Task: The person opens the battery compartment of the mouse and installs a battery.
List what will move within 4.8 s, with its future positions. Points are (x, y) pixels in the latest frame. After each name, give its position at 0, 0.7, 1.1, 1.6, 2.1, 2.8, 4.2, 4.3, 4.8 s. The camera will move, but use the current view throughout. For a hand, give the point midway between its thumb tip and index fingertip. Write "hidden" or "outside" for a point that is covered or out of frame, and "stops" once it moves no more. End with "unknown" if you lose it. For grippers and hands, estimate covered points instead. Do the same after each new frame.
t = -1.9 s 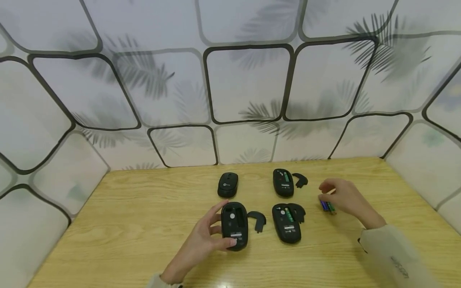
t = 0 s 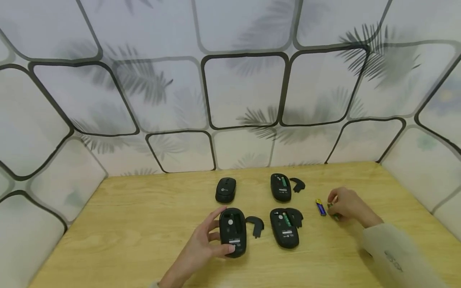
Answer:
black wireless mouse: (233, 232) (236, 232) (239, 232) (239, 231) (243, 232) (245, 232) (256, 233) stops
green battery: (332, 210) (331, 207) (325, 206) (317, 205) (313, 203) (298, 203) (268, 213) (267, 214) (262, 217)
left hand: (231, 223) (235, 222) (237, 223) (237, 222) (241, 223) (243, 224) (254, 224) stops
right hand: (328, 207) (328, 202) (327, 201) (320, 204) (309, 197) (295, 196) (268, 203) (267, 203) (264, 207)

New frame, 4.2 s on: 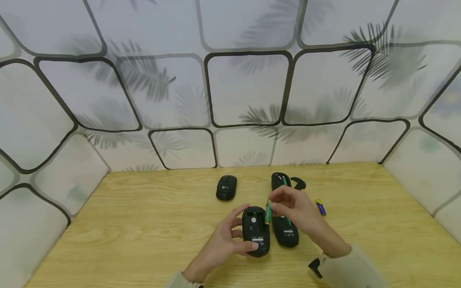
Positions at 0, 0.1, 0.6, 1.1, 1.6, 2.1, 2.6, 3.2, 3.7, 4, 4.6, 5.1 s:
green battery: (268, 212) (267, 213) (262, 216) (261, 219) (259, 221) (261, 223) (261, 224) (262, 225) (261, 226) (261, 227) (259, 226) (255, 221)
left hand: (254, 222) (254, 222) (254, 221) (254, 220) (253, 220) (254, 223) (254, 224) (255, 225) (255, 226) (254, 226) (252, 224) (244, 219)
right hand: (268, 202) (267, 202) (264, 206) (260, 208) (255, 212) (255, 214) (255, 215) (256, 216) (255, 218) (255, 218) (254, 218) (253, 215)

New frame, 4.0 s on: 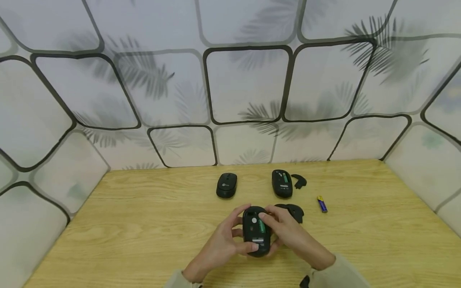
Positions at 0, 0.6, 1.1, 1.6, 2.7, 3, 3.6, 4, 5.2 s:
black wireless mouse: (256, 231) (254, 230) (250, 227) (241, 225) (229, 227) stops
green battery: (261, 224) (260, 223) (256, 219) (246, 217) (234, 219) stops
left hand: (255, 223) (253, 221) (244, 217) (235, 217) (220, 221) (220, 220) (214, 204) (212, 196) (211, 187)
right hand: (256, 216) (255, 216) (254, 213) (250, 213) (238, 219) (240, 215) (244, 191) (244, 184) (239, 179)

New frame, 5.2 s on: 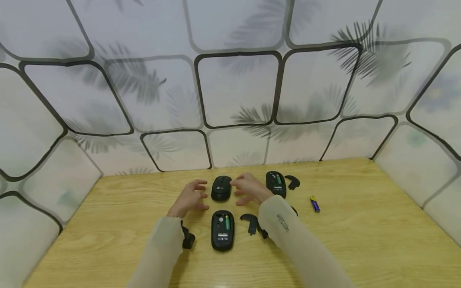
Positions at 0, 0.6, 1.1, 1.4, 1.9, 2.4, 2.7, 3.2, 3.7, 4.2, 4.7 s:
black wireless mouse with white logo: (221, 188) (221, 188) (221, 188) (222, 187) (221, 183) (225, 188) (228, 190) (233, 195) (238, 202) (243, 210) (249, 223)
left hand: (205, 190) (209, 187) (215, 184) (215, 184) (214, 181) (219, 183) (222, 187) (227, 191) (232, 198) (236, 206) (242, 218)
right hand: (233, 181) (230, 181) (224, 182) (225, 181) (225, 180) (230, 182) (234, 185) (239, 189) (245, 197) (250, 205) (256, 217)

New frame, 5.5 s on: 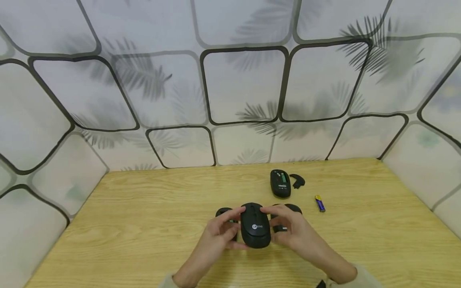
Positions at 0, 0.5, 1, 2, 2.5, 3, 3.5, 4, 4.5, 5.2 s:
black wireless mouse with white logo: (255, 225) (252, 221) (255, 225) (258, 234) (260, 235) (259, 235) (258, 236) (259, 237) (258, 236) (256, 234)
black battery cover: hidden hidden (255, 207) (258, 215) (259, 210) (260, 190) (260, 173) (253, 181) (250, 190) (252, 195)
left hand: (244, 217) (248, 224) (249, 217) (254, 222) stops
right hand: (262, 222) (262, 221) (262, 214) (260, 216) (260, 213) (266, 196) (264, 176) (251, 179) (246, 186) (268, 184)

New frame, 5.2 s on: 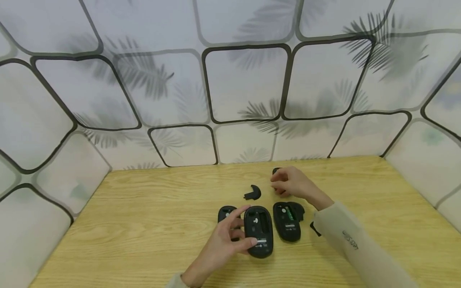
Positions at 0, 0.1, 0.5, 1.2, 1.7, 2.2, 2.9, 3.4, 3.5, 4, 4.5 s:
blue and yellow battery: (322, 201) (322, 201) (322, 201) (322, 201) (322, 201) (322, 201) (322, 201) (320, 200) (319, 199) (314, 197) (301, 200)
right hand: (271, 183) (274, 183) (286, 186) (304, 187) (317, 186) (323, 189) (319, 196) (316, 195) (316, 193) (310, 191) (297, 192)

